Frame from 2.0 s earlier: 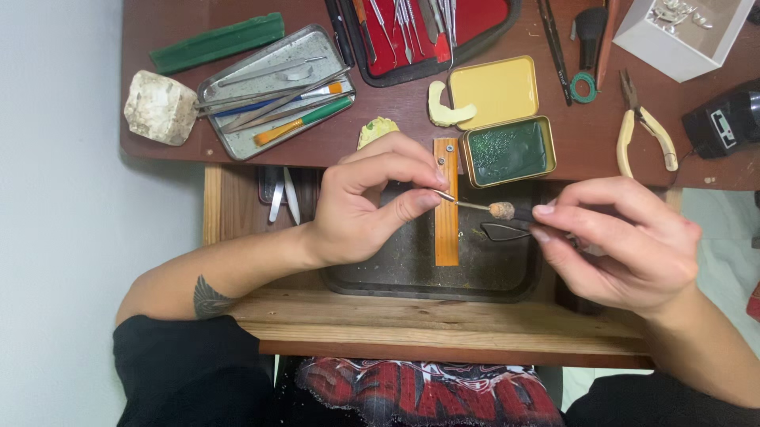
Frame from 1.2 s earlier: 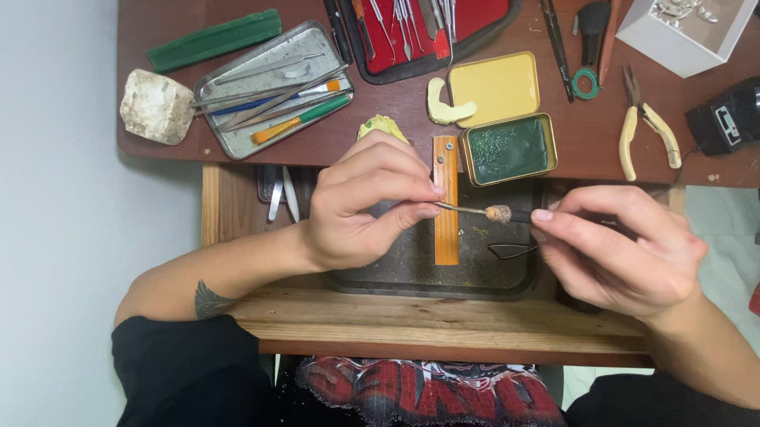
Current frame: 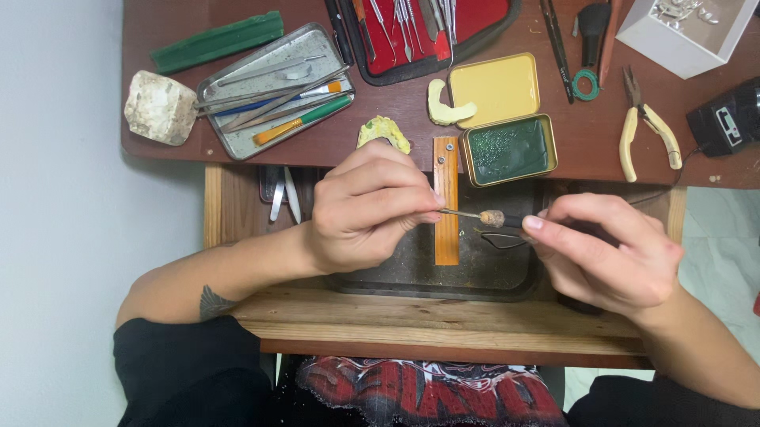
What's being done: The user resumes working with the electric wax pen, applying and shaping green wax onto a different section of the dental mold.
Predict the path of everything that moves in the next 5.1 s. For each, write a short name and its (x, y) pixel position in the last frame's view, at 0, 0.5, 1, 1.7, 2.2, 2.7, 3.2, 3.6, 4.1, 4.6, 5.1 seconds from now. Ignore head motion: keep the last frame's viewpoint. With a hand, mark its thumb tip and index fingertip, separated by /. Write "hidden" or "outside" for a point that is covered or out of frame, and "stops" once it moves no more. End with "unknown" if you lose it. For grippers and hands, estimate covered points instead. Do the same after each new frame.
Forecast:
electric wax pen with black handle: (505, 221) (501, 222) (499, 228) (496, 228) (485, 231) (472, 231) (503, 228) (516, 224) stops
left hand: (437, 213)/(440, 201) (437, 213)/(439, 201) (439, 220)/(443, 211) (441, 220)/(446, 213) (456, 224)/(453, 205) (433, 206)/(441, 188) (447, 204)/(454, 203) (438, 238)/(412, 244) (439, 237)/(415, 249) stops
right hand: (537, 222)/(529, 223) (524, 227)/(524, 222) (516, 238)/(523, 222) (506, 238)/(514, 224) (490, 247)/(490, 229) (479, 248)/(476, 230) (514, 238)/(508, 210) (534, 234)/(548, 230) (531, 236)/(542, 229) (531, 239)/(540, 235) (529, 240)/(536, 230)

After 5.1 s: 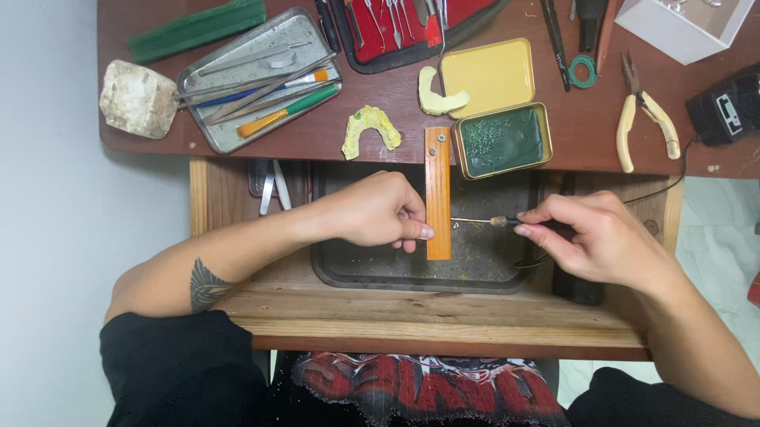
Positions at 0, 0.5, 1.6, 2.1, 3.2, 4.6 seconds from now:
electric wax pen with black handle: (509, 222) (505, 221) (552, 225) (513, 230) (499, 242) (503, 236)
left hand: (434, 236)/(412, 247) (437, 237)/(418, 247) (435, 240)/(419, 232) (454, 225)/(446, 202) (453, 251)/(450, 228) (446, 219)/(432, 216)
right hand: (523, 235)/(530, 224) (517, 233)/(526, 225) (559, 239)/(555, 221) (518, 248)/(519, 228) (494, 250)/(502, 234) (510, 249)/(500, 233)

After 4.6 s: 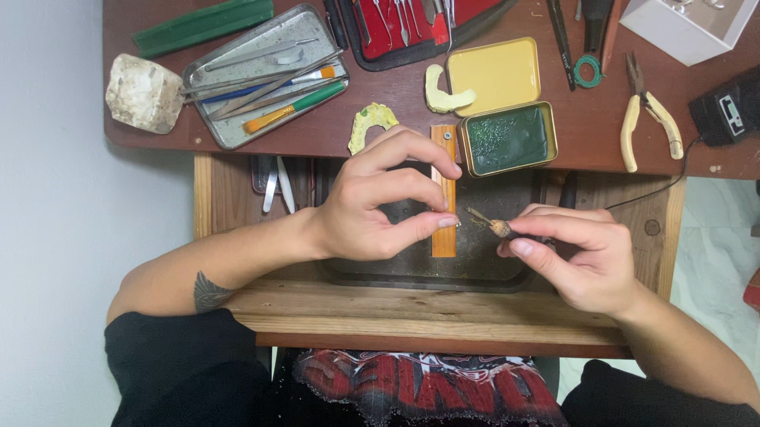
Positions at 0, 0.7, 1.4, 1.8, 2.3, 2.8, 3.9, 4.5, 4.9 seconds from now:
electric wax pen with black handle: (509, 232) (506, 234) (497, 255) (494, 266) (493, 268) (492, 266) (492, 263) (494, 262) (505, 251)
left hand: (456, 214)/(441, 210) (458, 211)/(438, 205) (451, 232)/(436, 228) (451, 240)/(441, 239) (450, 248)/(443, 239) (449, 247)/(451, 235) (447, 246)/(446, 238) (444, 241)/(447, 237) (453, 234)/(452, 213)
right hand: (516, 245)/(506, 229) (512, 250)/(507, 230) (508, 269)/(497, 258) (508, 278)/(494, 264) (507, 280)/(491, 269) (506, 279)/(491, 270) (509, 275)/(494, 267) (509, 272)/(496, 264) (511, 267)/(505, 251)

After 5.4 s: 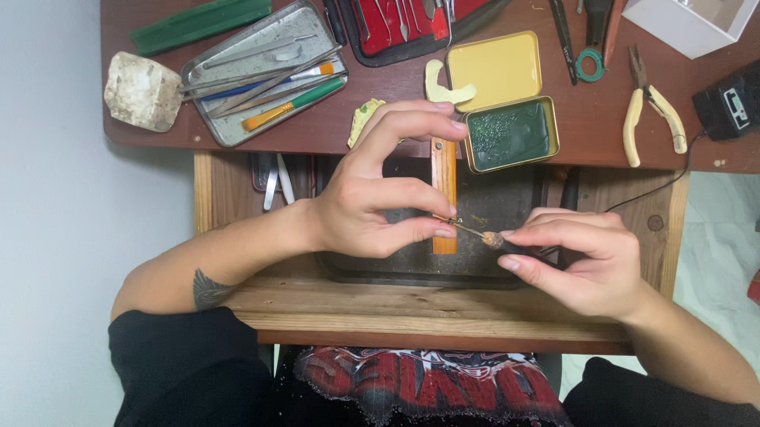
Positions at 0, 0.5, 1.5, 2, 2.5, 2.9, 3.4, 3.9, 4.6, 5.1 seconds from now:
electric wax pen with black handle: (503, 244) (506, 246) (511, 245) (508, 244) (509, 243) (514, 238) (515, 235) (503, 232) (481, 273) (490, 272)
left hand: (456, 223)/(449, 213) (451, 227)/(450, 218) (454, 213)/(457, 212) (454, 219)/(456, 214) (450, 215)/(456, 210) (413, 163)/(411, 137) (376, 167)/(425, 151) (422, 213)/(461, 203) (467, 344)/(488, 297) (461, 337)/(463, 288)
right hand: (502, 263)/(508, 240) (498, 259)/(514, 238) (503, 257)/(520, 241) (500, 257)/(515, 240) (499, 255)/(515, 240) (504, 248)/(517, 231) (506, 246)/(519, 229) (498, 246)/(508, 227) (478, 283)/(459, 277) (480, 278)/(469, 278)

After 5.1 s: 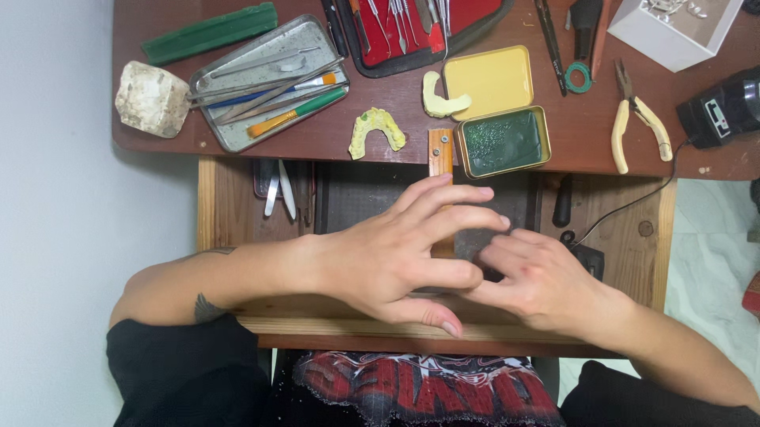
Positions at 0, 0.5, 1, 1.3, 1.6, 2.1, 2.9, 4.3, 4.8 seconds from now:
electric wax pen with black handle: (487, 273) (487, 274) (482, 275) (475, 271) (508, 247) (519, 245) (521, 244) (516, 255) (517, 250)
left hand: (460, 332)/(461, 286) (457, 332)/(453, 286) (454, 347)/(467, 291) (458, 341)/(457, 289) (390, 162)/(420, 149) (417, 165)/(433, 170) (393, 177)/(425, 178) (387, 183)/(407, 176) (394, 176)/(428, 181)
right hand: (477, 279)/(467, 280) (468, 288)/(455, 287) (471, 288)/(455, 284) (479, 279)/(462, 277) (497, 261)/(522, 239) (508, 260)/(542, 229) (510, 257)/(542, 228) (500, 262)/(531, 259) (501, 260)/(534, 258)

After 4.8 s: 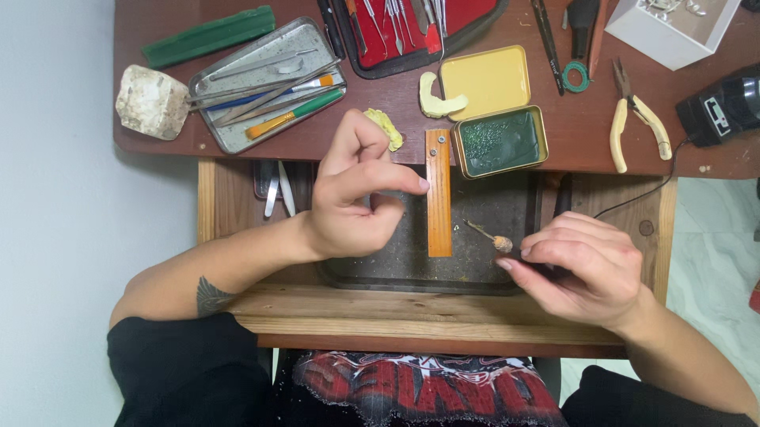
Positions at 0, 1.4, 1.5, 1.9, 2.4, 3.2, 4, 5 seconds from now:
electric wax pen with black handle: (513, 250) (513, 244) (510, 245) (503, 250) (506, 246) (503, 250) stops
left hand: (389, 176)/(422, 182) (455, 225)/(447, 197) (455, 230)/(449, 206) (454, 231)/(450, 218) (448, 228)/(440, 220) (447, 225)/(445, 220) (450, 232)/(456, 221) (446, 224)/(450, 220)
right hand: (497, 260)/(530, 258) (504, 255)/(527, 244) (503, 257)/(524, 246) (499, 260)/(514, 249) (500, 256)/(521, 247) (492, 262)/(520, 252) (491, 265)/(517, 258) (489, 267)/(507, 249)

